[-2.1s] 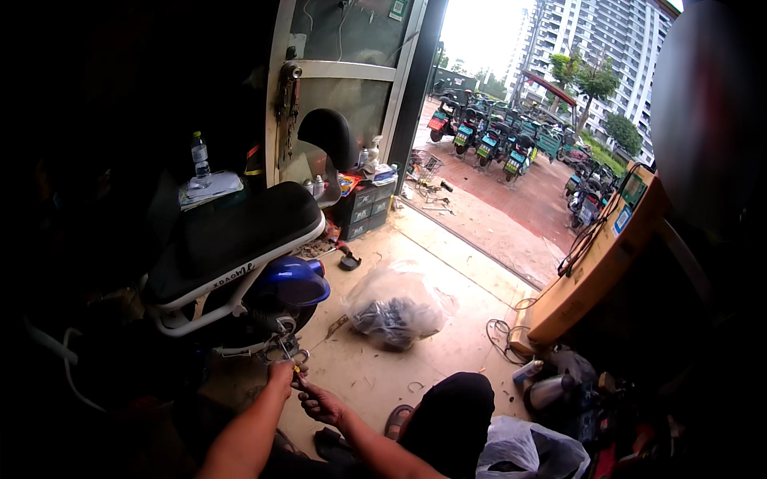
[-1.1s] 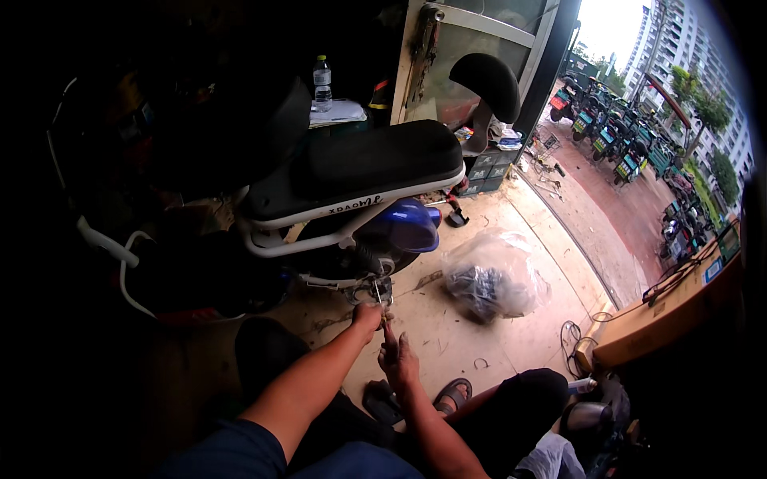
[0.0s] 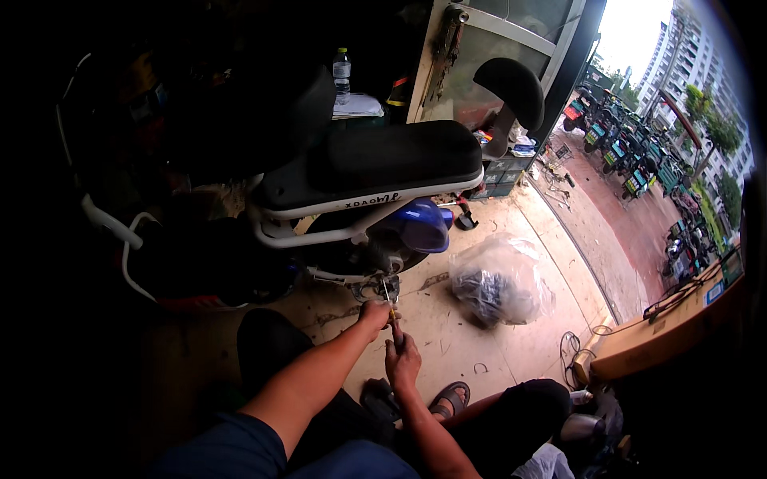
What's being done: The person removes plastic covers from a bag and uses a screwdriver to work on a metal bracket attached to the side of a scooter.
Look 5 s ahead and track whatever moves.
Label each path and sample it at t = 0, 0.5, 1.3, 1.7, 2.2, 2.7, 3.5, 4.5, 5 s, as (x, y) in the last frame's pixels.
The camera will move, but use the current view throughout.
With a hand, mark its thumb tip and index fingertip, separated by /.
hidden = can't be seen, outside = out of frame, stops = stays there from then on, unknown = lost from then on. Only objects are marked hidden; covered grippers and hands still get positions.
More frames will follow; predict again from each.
left hand: (389, 304)/(393, 308) (387, 304)/(390, 306) (387, 304)/(391, 306) (385, 303)/(389, 306) (385, 302)/(389, 306) (387, 303)/(390, 306) (390, 303)/(389, 307) (394, 303)/(395, 306) (384, 281)/(387, 291)
right hand: (383, 341)/(384, 340) (397, 342)/(390, 331) (402, 344)/(394, 331) (396, 345)/(395, 335) (394, 348)/(388, 346) (401, 347)/(394, 342) (400, 347)/(396, 339) (401, 343)/(396, 334) (400, 352)/(397, 343)

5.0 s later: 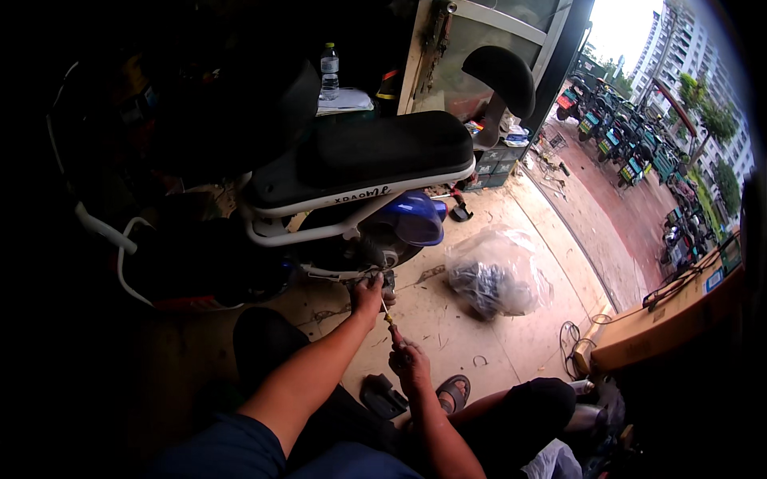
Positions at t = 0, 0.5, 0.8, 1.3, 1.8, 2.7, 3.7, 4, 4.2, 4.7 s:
red and yellow handled screwdriver: (388, 317) (404, 310) stops
left hand: (385, 275)/(388, 285) (381, 289)/(384, 289) (396, 295)/(393, 303) (397, 295)/(396, 301) stops
right hand: (403, 347)/(399, 338) (411, 336)/(409, 331) (402, 333)/(400, 329) (402, 330)/(398, 327) (396, 320)/(388, 325) (404, 325)/(406, 328) (413, 339)/(406, 330) (417, 338)/(407, 328) (415, 338)/(406, 329) (414, 340)/(405, 336)

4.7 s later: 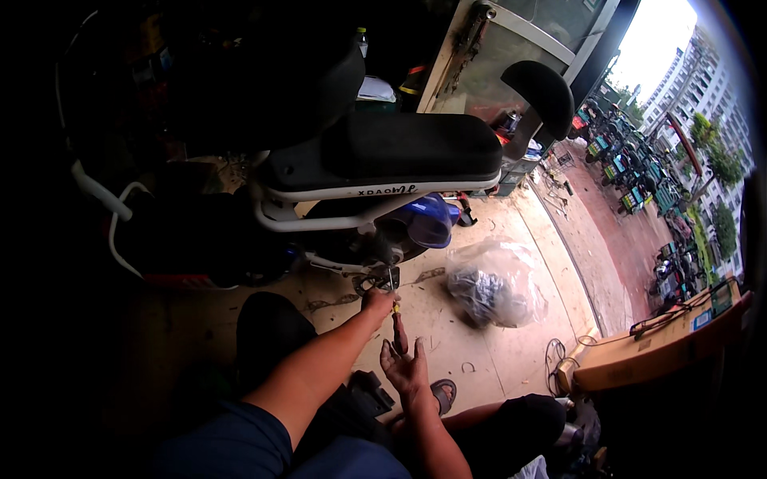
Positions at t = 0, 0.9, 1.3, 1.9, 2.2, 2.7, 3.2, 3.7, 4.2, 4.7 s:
red and yellow handled screwdriver: (395, 308) (399, 309) (395, 308) (396, 309) (397, 307) (400, 309) (399, 309) (396, 307) (396, 309) (400, 324)
left hand: (397, 296)/(398, 301) (397, 293)/(400, 300) (396, 293)/(397, 300) (397, 291)/(399, 298) (397, 289)/(401, 296) (398, 289)/(401, 298) (398, 289)/(401, 298) (394, 286)/(399, 295) (369, 293)/(364, 300) (370, 299)/(367, 301)
right hand: (408, 342)/(398, 336) (412, 343)/(402, 337) (409, 343)/(398, 337) (410, 343)/(402, 338) (410, 343)/(403, 338) (411, 344)/(400, 336) (410, 343)/(400, 338) (404, 343)/(402, 328) (392, 341)/(400, 320) (398, 346)/(397, 346)

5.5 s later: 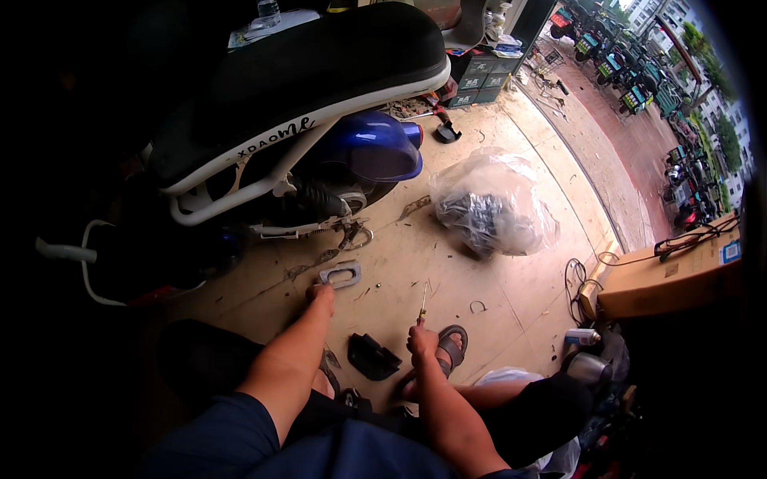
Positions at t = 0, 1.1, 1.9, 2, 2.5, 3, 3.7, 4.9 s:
red and yellow handled screwdriver: (422, 314) (403, 317) (392, 266) (408, 264) (431, 228) (407, 253) (434, 256) (414, 252)
black plastic cover with opening: (372, 356) (372, 356) (382, 365) (386, 361) (380, 274) (366, 307) (365, 308) (365, 295)
left hand: (330, 285)/(329, 289) (346, 351)/(349, 348) (392, 351)/(389, 351) (393, 348)/(390, 348) (384, 261)/(382, 257) (373, 279)/(372, 274) (340, 266)/(362, 274) (363, 275)/(365, 281)
right hand: (414, 318)/(410, 332) (393, 330)/(400, 333) (389, 279)/(393, 283) (397, 278)/(398, 283) (414, 255)/(417, 251) (396, 288)/(416, 295) (407, 284)/(411, 284) (409, 283)/(414, 279)

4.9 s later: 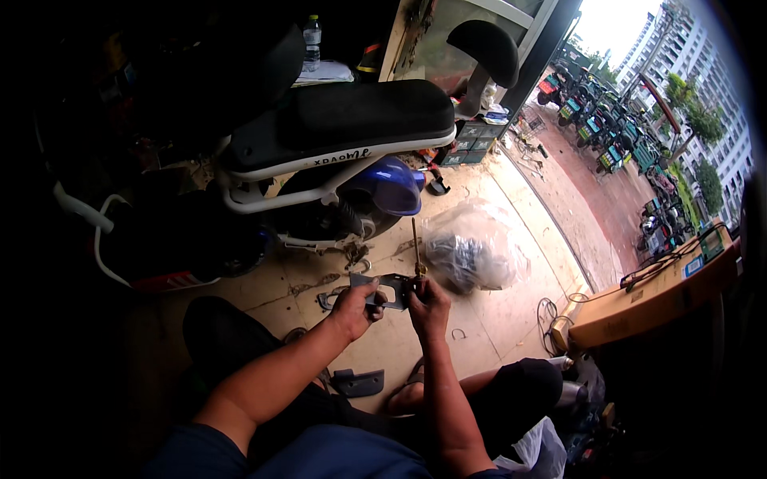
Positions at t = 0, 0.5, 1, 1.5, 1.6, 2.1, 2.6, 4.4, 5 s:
red and yellow handled screwdriver: (418, 266) (422, 276) (389, 288) (390, 289) (390, 288) (387, 286) (385, 287) (374, 280) (373, 279)
black plastic cover with opening: (381, 291) (368, 278) (352, 265) (354, 267) (353, 268) (351, 269) (349, 271) (345, 260) (345, 259)
left hand: (375, 282)/(376, 288) (359, 270)/(363, 272) (342, 259)/(350, 261) (344, 260)/(352, 262) (344, 261)/(352, 262) (346, 263)/(348, 264) (344, 265)/(347, 267) (340, 252)/(342, 256) (340, 252)/(340, 256)
right hand: (413, 290)/(417, 288) (416, 292)/(420, 293) (393, 309)/(398, 303) (393, 306)/(398, 300) (392, 306)/(396, 302) (390, 308)/(400, 299) (390, 308)/(397, 299) (375, 299)/(376, 295) (382, 297)/(374, 291)

